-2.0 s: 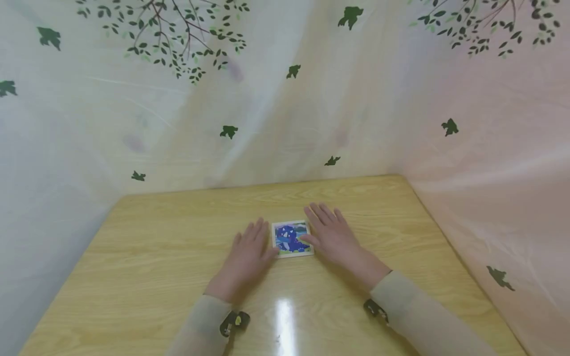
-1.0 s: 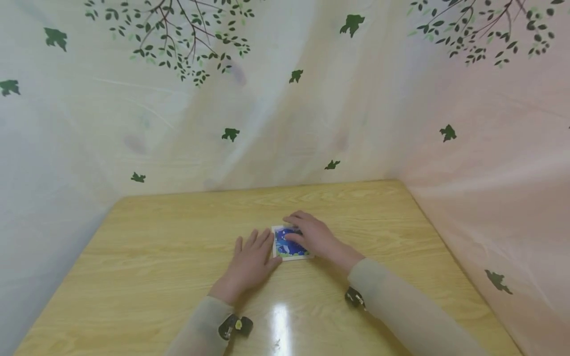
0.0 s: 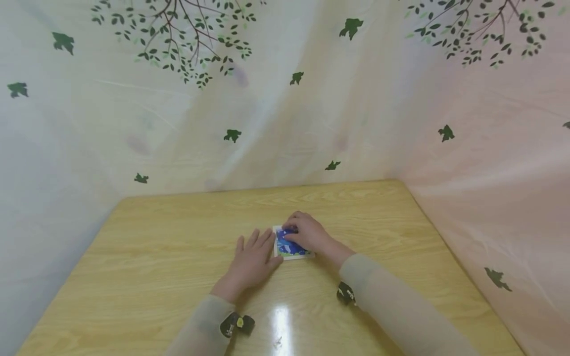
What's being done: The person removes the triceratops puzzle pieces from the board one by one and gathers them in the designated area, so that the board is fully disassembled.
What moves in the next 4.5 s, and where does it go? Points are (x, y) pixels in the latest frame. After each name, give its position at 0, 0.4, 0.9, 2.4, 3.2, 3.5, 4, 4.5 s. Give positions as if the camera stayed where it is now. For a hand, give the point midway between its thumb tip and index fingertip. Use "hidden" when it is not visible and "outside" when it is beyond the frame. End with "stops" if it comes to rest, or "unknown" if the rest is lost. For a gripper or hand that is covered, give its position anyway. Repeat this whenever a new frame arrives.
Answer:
blue and pink corner puzzle piece: (282, 233) (283, 233) (284, 232) (285, 230) (296, 224) (311, 223) (326, 222) (328, 224)
right hand: (284, 233) (285, 233) (285, 231) (284, 228) (298, 220) (313, 219) (328, 218) (329, 220)

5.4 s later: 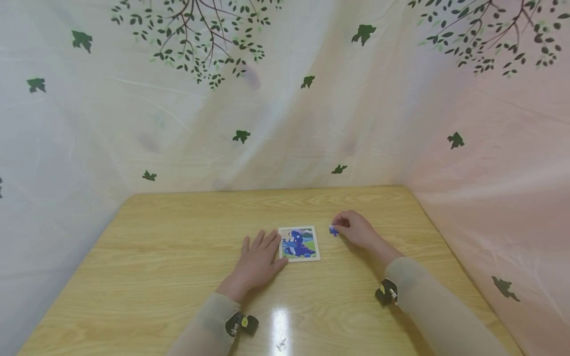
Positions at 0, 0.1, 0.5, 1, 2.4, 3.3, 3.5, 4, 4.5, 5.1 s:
blue and white edge puzzle piece: (297, 234) (297, 234) (297, 234) (297, 234) (298, 233) (298, 232) (298, 232) (298, 231) (308, 216) (341, 214)
right hand: (334, 226) (334, 225) (331, 217) (302, 224) (292, 235) (293, 235) (293, 233) (296, 230) (312, 217) (343, 211)

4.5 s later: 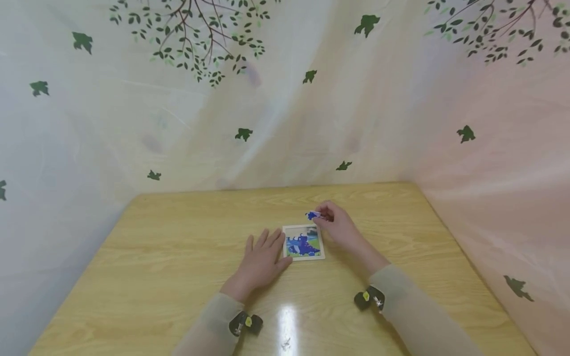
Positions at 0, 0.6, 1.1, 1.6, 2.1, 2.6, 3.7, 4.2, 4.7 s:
blue and white edge puzzle piece: (313, 215) (346, 212) (353, 219) (352, 226) (351, 226) (352, 228) hidden (354, 227) (354, 227)
right hand: (316, 215) (348, 208) (355, 217) (354, 222) (354, 223) (354, 223) (318, 222) (309, 232) (309, 235)

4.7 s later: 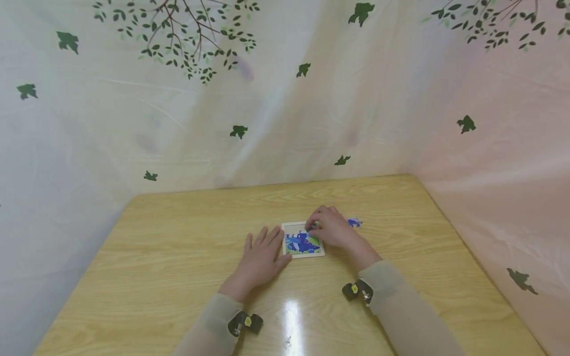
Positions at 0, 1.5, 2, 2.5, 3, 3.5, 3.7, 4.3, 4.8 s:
teal and white corner puzzle piece: (313, 225) (321, 215) (349, 212) (365, 217) (369, 221) stops
right hand: (308, 232) (322, 212) (349, 210) (364, 212) (368, 217) (368, 218) (368, 218) (368, 218) (371, 212)

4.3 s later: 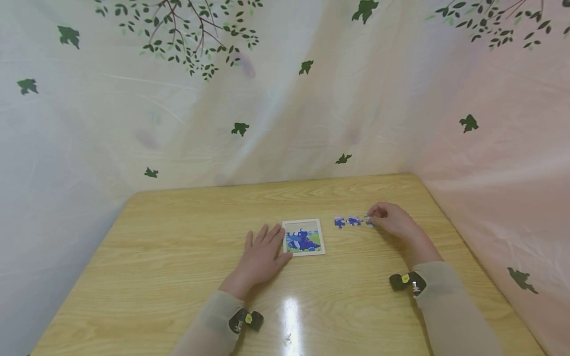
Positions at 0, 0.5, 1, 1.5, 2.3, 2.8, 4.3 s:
right hand: (369, 217) (372, 211) (370, 199) (339, 203) (294, 227) (293, 234) (296, 237)

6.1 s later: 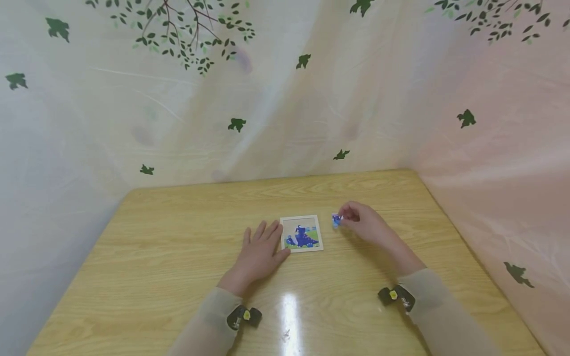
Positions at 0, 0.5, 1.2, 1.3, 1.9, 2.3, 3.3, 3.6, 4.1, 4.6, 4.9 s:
light blue edge puzzle piece: (337, 222) (340, 231) (340, 233) (340, 233) (340, 233) (340, 233) hidden hidden hidden hidden hidden
right hand: (340, 219) (343, 229) (342, 230) (342, 230) (342, 226) (332, 218) (298, 228) stops

